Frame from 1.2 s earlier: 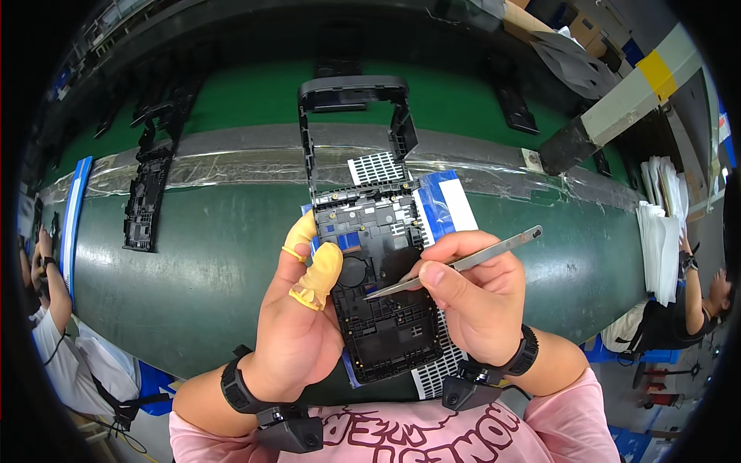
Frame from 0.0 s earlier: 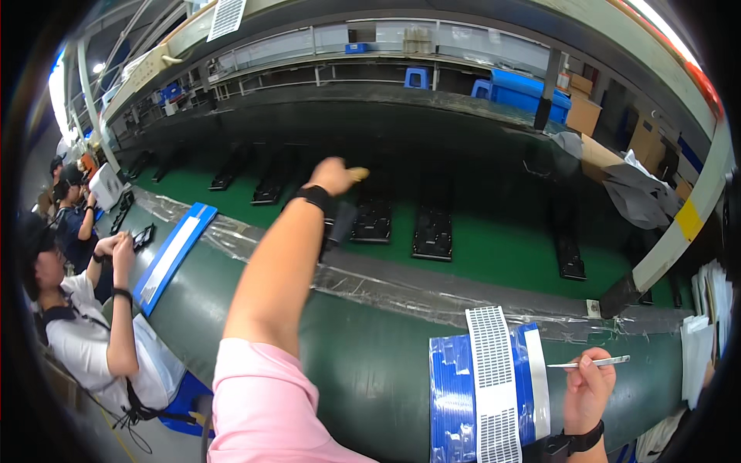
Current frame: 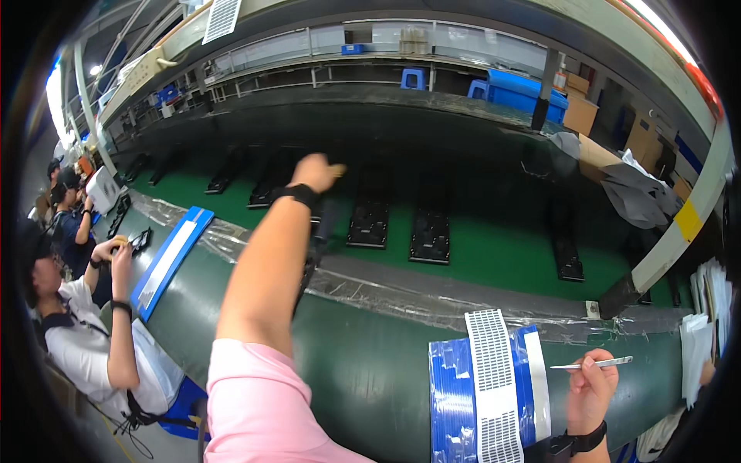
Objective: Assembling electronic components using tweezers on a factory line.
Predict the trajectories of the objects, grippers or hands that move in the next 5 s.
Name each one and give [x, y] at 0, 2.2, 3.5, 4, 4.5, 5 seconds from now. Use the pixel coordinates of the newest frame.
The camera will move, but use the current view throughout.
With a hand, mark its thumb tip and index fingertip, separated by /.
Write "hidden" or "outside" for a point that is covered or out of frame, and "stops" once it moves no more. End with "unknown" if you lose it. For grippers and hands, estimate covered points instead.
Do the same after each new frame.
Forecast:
metal tweezers: [593, 365] [528, 401] [537, 406] [535, 407] [535, 407] [558, 388]
black plastic device housing: hidden [341, 182] [491, 378] [490, 380] [490, 380] [450, 346]
left hand: [339, 169]/[324, 162] [332, 149]/[325, 141] [467, 396]/[475, 373] [464, 399]/[471, 373] [466, 403]/[471, 373] [450, 399]/[424, 322]
right hand: [589, 359]/[590, 355] [507, 408]/[509, 398] [519, 412]/[522, 397] [520, 413]/[522, 398] [517, 413]/[520, 399] [544, 391]/[547, 378]

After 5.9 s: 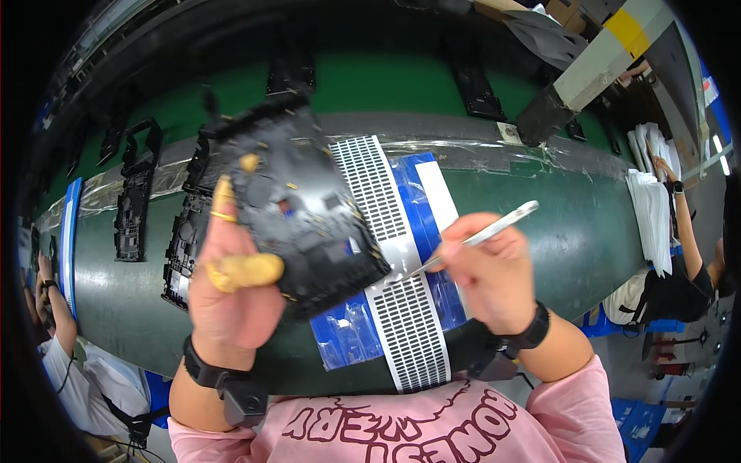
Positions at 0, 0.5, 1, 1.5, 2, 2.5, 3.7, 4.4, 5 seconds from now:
metal tweezers: [472, 241] [452, 236] [447, 239] [445, 237] [443, 241] [521, 207] [460, 201] [472, 246] [452, 259]
black plastic device housing: [295, 203] [365, 233] [356, 238] [355, 239] [351, 236] [312, 149] [211, 101] stops
black plastic device housing: [291, 72] [291, 72] [291, 72] [291, 72] [291, 72] [291, 72] [188, 71] [362, 236] [359, 240]
left hand: [241, 255]/[261, 160] [356, 333]/[327, 201] [356, 335]/[321, 202] [356, 333]/[323, 200] [349, 315]/[331, 208] [305, 159]/[297, 120] [157, 58]/[169, 55] [326, 238]/[332, 190] [335, 248]/[330, 193]
right hand: [450, 251]/[450, 233] [422, 251]/[421, 224] [423, 251]/[422, 223] [422, 250]/[421, 222] [416, 254]/[413, 229] [512, 207]/[509, 189] [437, 205]/[438, 193] [451, 253]/[453, 230] [426, 271]/[425, 247]

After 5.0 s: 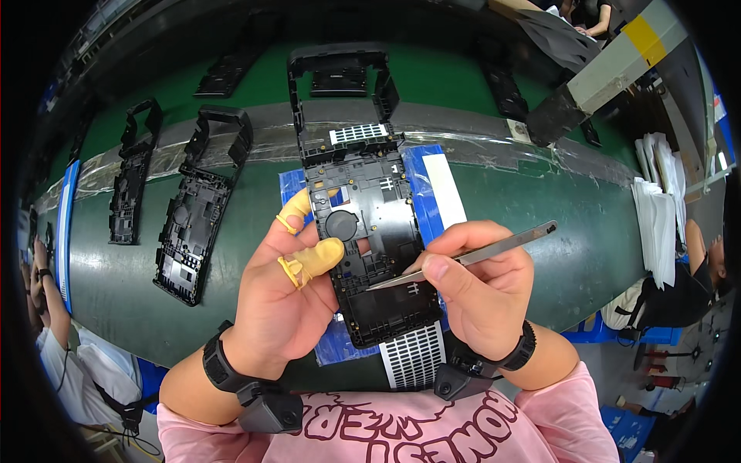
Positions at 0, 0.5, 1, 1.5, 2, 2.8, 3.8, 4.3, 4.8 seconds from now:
metal tweezers: [463, 258] [463, 257] [501, 212] [468, 200] [462, 201] [449, 243] [529, 207] [545, 195] [527, 203]
black plastic device housing: [368, 231] [368, 232] [285, 181] [240, 179] [282, 191] hidden [335, 209] [382, 26] [382, 26]
left hand: [339, 239]/[337, 180] [339, 248]/[335, 185] [297, 242]/[241, 148] [169, 185]/[192, 151] [220, 179]/[238, 144] unknown
right hand: [434, 269]/[436, 243] [431, 267]/[431, 243] [489, 209]/[488, 188] [440, 204]/[439, 191] [442, 201]/[441, 187] [423, 249]/[424, 223] [532, 202]/[529, 184] [542, 185]/[540, 176] [519, 196]/[517, 190]

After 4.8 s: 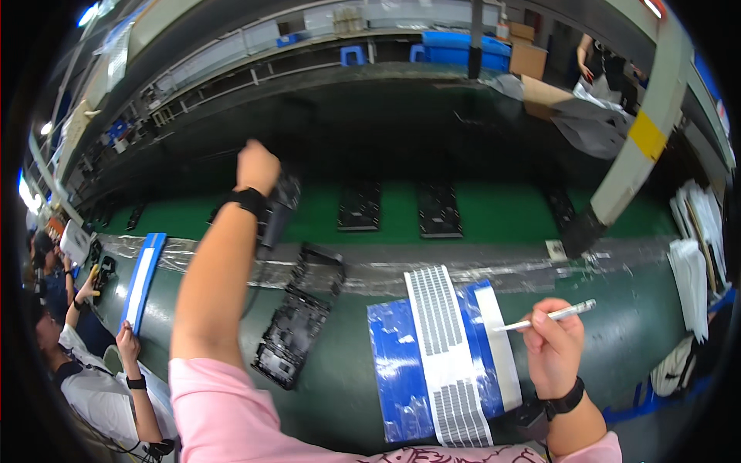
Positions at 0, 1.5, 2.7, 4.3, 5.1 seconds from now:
metal tweezers: [546, 317] [484, 359] [478, 359] hidden [485, 322]
black plastic device housing: hidden [412, 336] [413, 339] [372, 353] [351, 316]
left hand: [265, 154]/[258, 150] [383, 329]/[391, 304] [388, 345]/[385, 311] [379, 384]/[391, 347] [315, 317]/[328, 290]
right hand: [540, 314]/[539, 308] [462, 367]/[463, 347] [457, 368]/[456, 353] outside [466, 328]/[469, 317]

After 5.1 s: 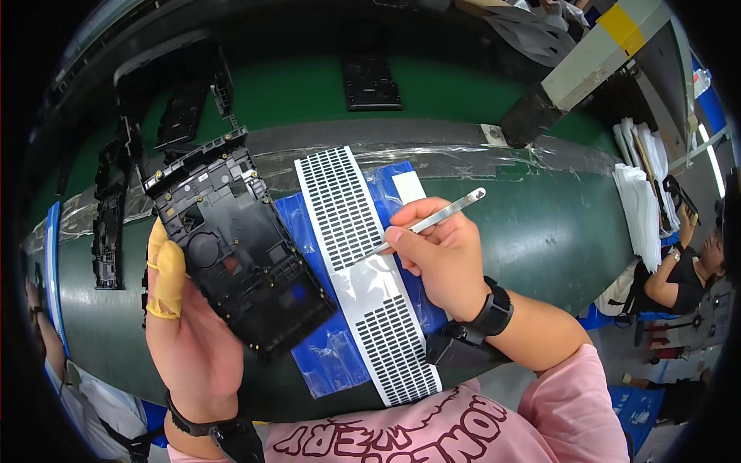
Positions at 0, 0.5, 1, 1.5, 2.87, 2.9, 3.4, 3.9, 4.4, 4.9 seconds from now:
metal tweezers: [419, 226] [447, 267] [434, 284] [431, 283] [504, 201] [505, 200] [504, 199] [442, 223] [447, 209] [455, 287]
black plastic device housing: [232, 237] [315, 258] [352, 278] hidden [180, 117] [180, 117] hidden hidden hidden hidden
black plastic device housing: [370, 79] [370, 79] [370, 79] [370, 79] [370, 79] [370, 79] [370, 79] [212, 32] [231, 229] [353, 262]
black plastic device housing: [109, 231] [109, 231] [109, 231] [109, 231] [115, 223] [115, 226] [111, 235] [106, 251] [98, 284] [98, 284]
left hand: [162, 250]/[183, 204] [256, 255]/[278, 219] [288, 284]/[311, 239] unknown
right hand: [393, 235]/[396, 219] [430, 278]/[433, 244] [412, 298]/[417, 264] [407, 295]/[410, 264] [497, 195]/[497, 181] [496, 194]/[496, 180] [493, 195]/[493, 181] [411, 232]/[414, 218] [419, 217]/[423, 201] [434, 303]/[436, 275]

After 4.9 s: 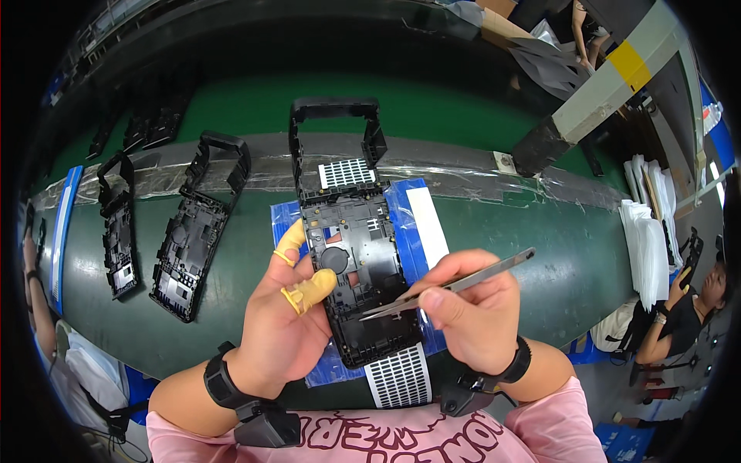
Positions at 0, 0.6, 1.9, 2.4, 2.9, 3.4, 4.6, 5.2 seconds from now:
metal tweezers: [449, 287] [442, 291] [465, 232] [446, 224] [452, 288] [444, 287] [500, 232] [445, 247]
black plastic device housing: [359, 264] [358, 264] [300, 219] [274, 212] [365, 280] [365, 282] [359, 157] [339, 82]
left hand: [332, 275]/[325, 214] [329, 282]/[319, 213] [303, 280]/[254, 177] [196, 205]/[234, 176] [316, 258]/[340, 232] [322, 264]/[340, 234] [348, 154]/[358, 109] [161, 202]/[155, 191]
right hand: [428, 299]/[433, 275] [424, 305]/[426, 281] [452, 231]/[454, 217] [416, 230]/[418, 219] [429, 297]/[434, 270] [421, 292]/[427, 265] [485, 226]/[490, 211] [418, 252]/[421, 238]

